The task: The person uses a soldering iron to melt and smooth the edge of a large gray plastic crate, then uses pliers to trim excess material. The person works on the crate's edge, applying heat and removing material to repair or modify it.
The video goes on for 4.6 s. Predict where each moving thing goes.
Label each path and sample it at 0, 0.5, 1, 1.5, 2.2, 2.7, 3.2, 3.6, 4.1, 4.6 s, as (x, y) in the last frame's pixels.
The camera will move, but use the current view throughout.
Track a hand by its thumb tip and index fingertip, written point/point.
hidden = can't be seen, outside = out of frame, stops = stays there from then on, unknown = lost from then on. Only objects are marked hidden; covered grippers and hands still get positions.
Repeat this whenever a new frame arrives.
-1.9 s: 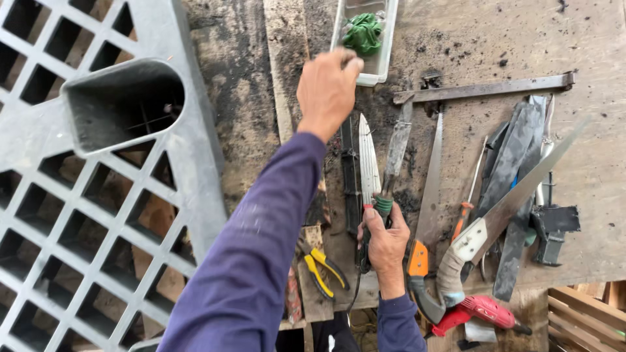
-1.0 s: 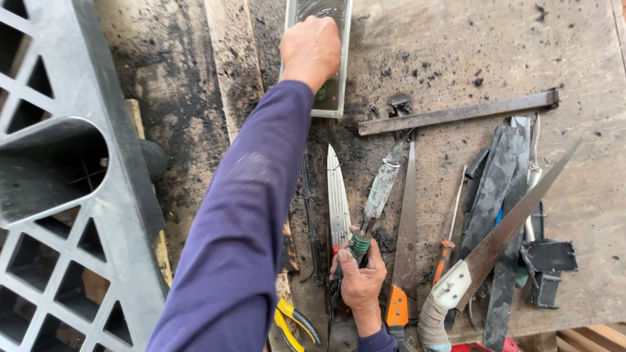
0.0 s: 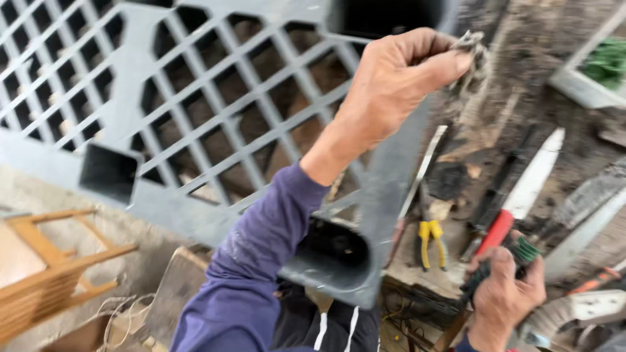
soldering iron with green handle: (558, 223) (355, 241) (295, 227) (291, 228) (271, 269) (278, 270) stops
crumpled gray rag: (469, 59) (192, 120) (103, 102) (165, 143) (164, 280) stops
thin dark plastic strip: hidden hidden hidden hidden (189, 258) (242, 272) (237, 273) (234, 276) (243, 279) (248, 277)
left hand: (469, 55)/(466, 64) (208, 117)/(214, 119) (114, 106)/(120, 105) (171, 128)/(168, 120) (178, 246)/(188, 247) (235, 267)/(241, 259) (233, 274)/(241, 264) (230, 274)/(235, 273) (239, 282)/(247, 278) (239, 281)/(245, 276)
right hand: (500, 245)/(507, 236) (312, 277)/(335, 257) (256, 261)/(281, 241) (264, 267)/(282, 246) (255, 288)/(268, 276) (265, 288)/(275, 278) (269, 285)/(280, 277) (266, 284)/(279, 275) (266, 281)/(280, 276) (264, 286)/(277, 277)

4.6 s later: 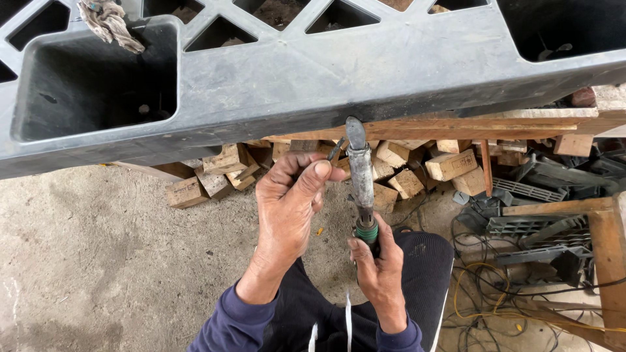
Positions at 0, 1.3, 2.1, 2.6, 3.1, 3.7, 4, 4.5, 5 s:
soldering iron with green handle: (362, 192) (372, 193) (389, 205) (382, 197) (383, 198) (377, 198) (374, 197) stops
thin dark plastic strip: (335, 152) (335, 145) (340, 140) (340, 142) (343, 143) (338, 145) (336, 145) (336, 146) (331, 147)
left hand: (319, 167)/(324, 165) (328, 155)/(334, 150) (332, 161)/(342, 160) (328, 158)/(339, 155) (329, 159)/(337, 153) (324, 160)/(331, 155) stops
right hand: (353, 239)/(368, 212) (369, 231)/(387, 206) (379, 242)/(390, 220) (376, 238)/(389, 216) (378, 240)/(390, 216) (373, 237)/(390, 212) stops

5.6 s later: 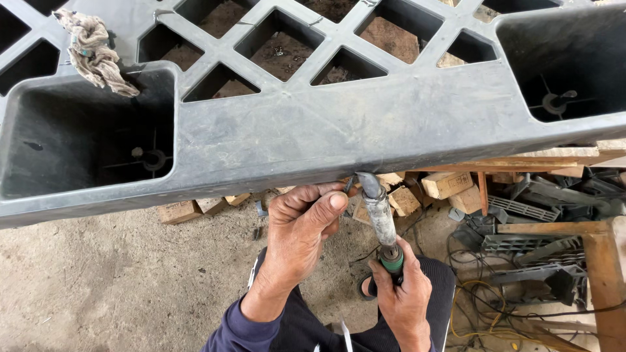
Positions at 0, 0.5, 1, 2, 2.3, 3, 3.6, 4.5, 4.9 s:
soldering iron with green handle: (383, 229) (378, 229) (384, 226) (386, 272) (398, 271) (400, 268) (404, 243) (414, 243) (400, 250)
thin dark plastic strip: (349, 185) (332, 193) (333, 196) (346, 201) (369, 193) (377, 194) (359, 196) (403, 130) (341, 127)
left hand: (335, 201)/(342, 193) (324, 207)/(329, 207) (320, 212)/(331, 209) (352, 214)/(350, 200) (372, 210)/(368, 191) (379, 211)/(374, 193) (360, 208)/(362, 201) (403, 142)/(401, 116) (329, 112)/(336, 81)
right hand: (375, 263)/(398, 238) (368, 266)/(382, 243) (375, 264)/(388, 242) (407, 323)/(369, 325) (423, 329)/(394, 345) (393, 319)/(384, 291) (396, 280)/(415, 260) (400, 279)/(411, 261) (393, 288)/(404, 268)

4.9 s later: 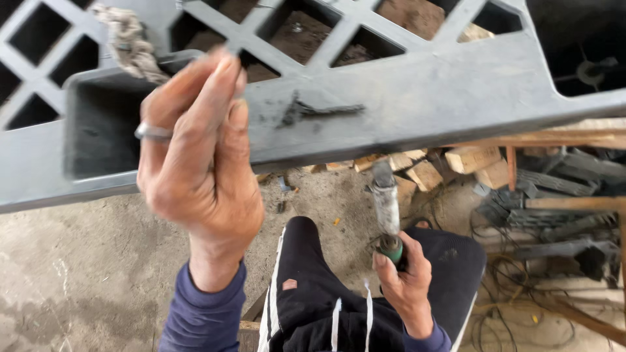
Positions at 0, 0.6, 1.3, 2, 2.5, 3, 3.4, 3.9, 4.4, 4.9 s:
soldering iron with green handle: (387, 217) (404, 222) (411, 233) (411, 224) (397, 217) (375, 200) (375, 197) (372, 200) (365, 202) (377, 195)
crumpled gray rag: (132, 44) (216, 56) (341, 161) (345, 148) (300, 151) (304, 155) (309, 152) (309, 157) (307, 161) (308, 149)
left hand: (245, 89)/(234, 56) (218, 53)/(218, 34) (353, 194)/(357, 179) (341, 154)/(348, 154) (318, 153)/(315, 143) (288, 169)/(297, 157) (292, 165)/(298, 157) (296, 175)/(291, 158) (298, 177)/(296, 154) (316, 159)/(314, 149)
right hand: (381, 255)/(393, 235) (395, 258)/(404, 237) (392, 267)/(400, 243) (390, 260)/(395, 239) (382, 253)/(390, 229) (366, 235)/(376, 215) (364, 229)/(380, 206) (362, 236)/(378, 212) (357, 233)/(371, 208) (366, 228)/(378, 208)

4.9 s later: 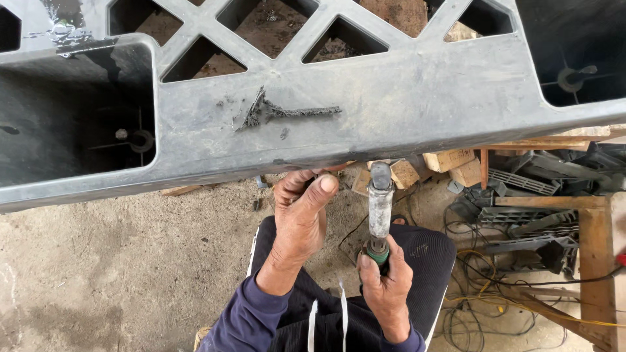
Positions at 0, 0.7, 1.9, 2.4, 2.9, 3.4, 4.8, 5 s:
soldering iron with green handle: (379, 221) (368, 227) (382, 261) (426, 270) (430, 262) (432, 266) (413, 228) (402, 231)
crumpled gray rag: (321, 176) (333, 177) (329, 179) (355, 178) (346, 196) (351, 175) (191, 117) (191, 117)
thin dark plastic strip: (312, 111) (312, 111) (312, 111) (312, 111) (312, 111) (312, 111) (403, 59) (428, 103)
left hand: (327, 186)/(324, 173) (319, 180)/(324, 176) (321, 192)/(325, 178) (370, 185)/(359, 175) (354, 204)/(340, 185) (372, 193)/(381, 182) (427, 62)/(395, 44) (372, 177)/(379, 150)
right hand: (365, 256)/(377, 234) (362, 271)/(358, 247) (393, 306)/(365, 322) (431, 330)/(386, 318) (428, 320)/(389, 301) (420, 325)/(388, 294) (398, 283)/(392, 254) (390, 283)/(388, 255)

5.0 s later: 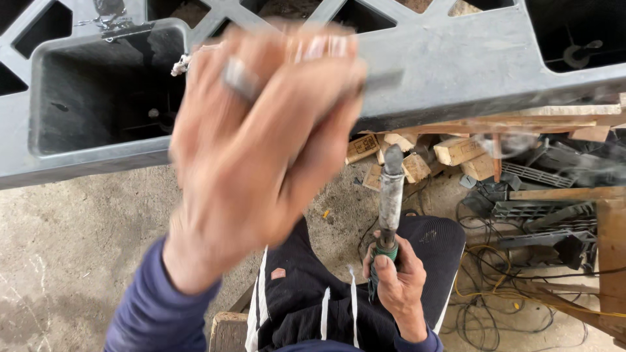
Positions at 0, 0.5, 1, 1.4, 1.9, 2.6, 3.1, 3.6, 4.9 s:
soldering iron with green handle: (389, 211) (377, 208) (375, 203) (381, 205) (382, 213) (379, 206) (381, 203) (392, 217) (380, 210)
thin dark plastic strip: (377, 81) (329, 178) (329, 176) (340, 164) (343, 156) (343, 159) (343, 159) (348, 157) (341, 162)
left hand: (321, 132)/(320, 108) (317, 197)/(322, 184) (320, 194)/(321, 179) (327, 180)/(328, 170) (335, 174)/(329, 165) (336, 175)/(327, 166) (335, 175)/(326, 166) (337, 175)/(338, 165) (333, 175)/(331, 163)
right hand: (380, 259)/(379, 236) (374, 246)/(383, 227) (371, 241)/(384, 220) (376, 242)/(384, 223) (379, 245)/(385, 225) (379, 241)/(386, 221) (381, 241)/(390, 221) (382, 249)/(386, 232) (382, 250)/(396, 230)

